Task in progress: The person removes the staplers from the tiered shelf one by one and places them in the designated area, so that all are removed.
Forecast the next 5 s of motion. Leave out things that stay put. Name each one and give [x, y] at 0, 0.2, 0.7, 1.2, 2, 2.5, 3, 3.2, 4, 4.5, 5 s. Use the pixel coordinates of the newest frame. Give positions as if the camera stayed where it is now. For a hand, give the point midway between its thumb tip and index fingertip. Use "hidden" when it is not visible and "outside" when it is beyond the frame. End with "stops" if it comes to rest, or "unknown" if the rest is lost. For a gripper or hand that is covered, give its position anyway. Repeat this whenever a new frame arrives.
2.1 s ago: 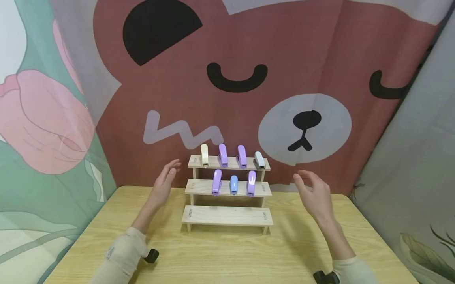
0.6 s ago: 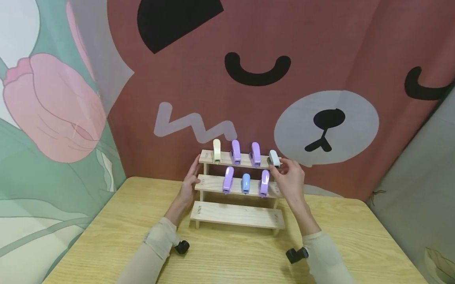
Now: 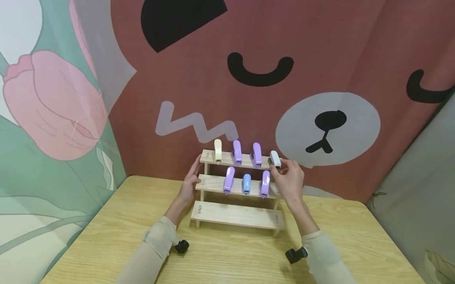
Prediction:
small pale blue-white stapler: [275, 159] [275, 159] [282, 159] [294, 163] [317, 173] [339, 186] [348, 195] [350, 198] [351, 204] stops
right hand: [278, 164] [278, 164] [285, 166] [297, 169] [321, 180] [343, 192] [353, 201] [356, 205] [355, 211] [356, 216] [358, 213]

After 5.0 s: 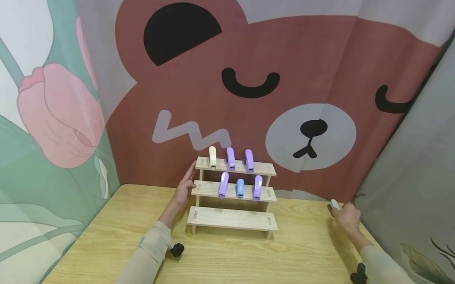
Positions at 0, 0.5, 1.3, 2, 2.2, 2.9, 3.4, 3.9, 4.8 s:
purple stapler: [249, 160] [249, 160] [249, 160] [248, 160] [249, 160] [249, 159] [248, 160] [250, 160] [268, 162]
right hand: [341, 212] [328, 189] [288, 168] [255, 167] [252, 168] [250, 168] [250, 168] [252, 168] [269, 170]

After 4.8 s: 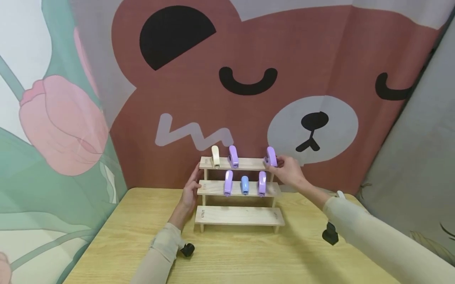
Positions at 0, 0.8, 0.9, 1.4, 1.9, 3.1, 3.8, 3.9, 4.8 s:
purple stapler: [271, 157] [298, 165] [301, 166] [314, 178] [323, 191] [327, 197] [327, 199] [327, 199] hidden
right hand: [272, 166] [299, 173] [303, 175] [316, 186] [324, 196] [328, 205] [328, 207] [329, 207] [323, 190]

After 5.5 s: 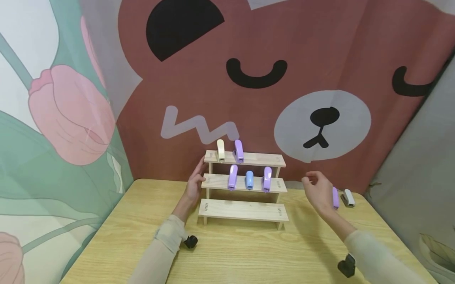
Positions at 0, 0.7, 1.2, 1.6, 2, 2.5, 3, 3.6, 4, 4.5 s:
purple stapler: [239, 151] [239, 151] [239, 151] [239, 151] [239, 150] [239, 150] [239, 150] [246, 147] [261, 147] [287, 151]
right hand: [308, 177] [275, 167] [254, 163] [243, 159] [240, 156] [240, 159] [240, 157] [247, 154] [262, 155] [286, 158]

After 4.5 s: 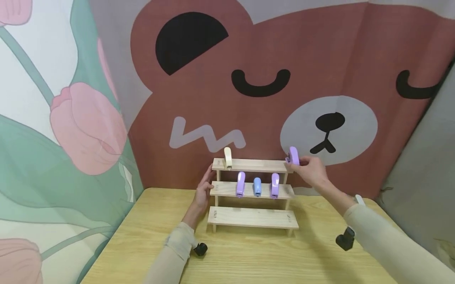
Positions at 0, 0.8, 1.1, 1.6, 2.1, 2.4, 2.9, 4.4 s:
purple stapler: [294, 157] [321, 177] [325, 186] [328, 196] [328, 200] [328, 200] [329, 201] hidden
right hand: [293, 164] [323, 183] [328, 193] [327, 203] [329, 210] [329, 209] [329, 209] [313, 185]

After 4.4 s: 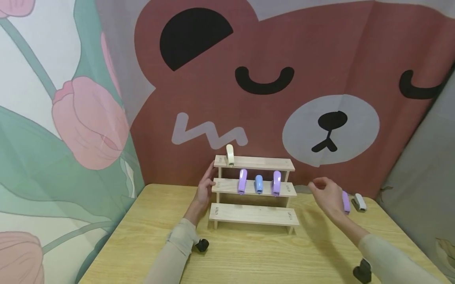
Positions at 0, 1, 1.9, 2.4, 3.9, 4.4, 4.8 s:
cream yellow stapler: [230, 155] [230, 155] [230, 154] [230, 154] [239, 148] [259, 149] [278, 152]
right hand: [315, 183] [265, 165] [232, 162] [231, 164] [239, 158] [259, 159] [278, 161]

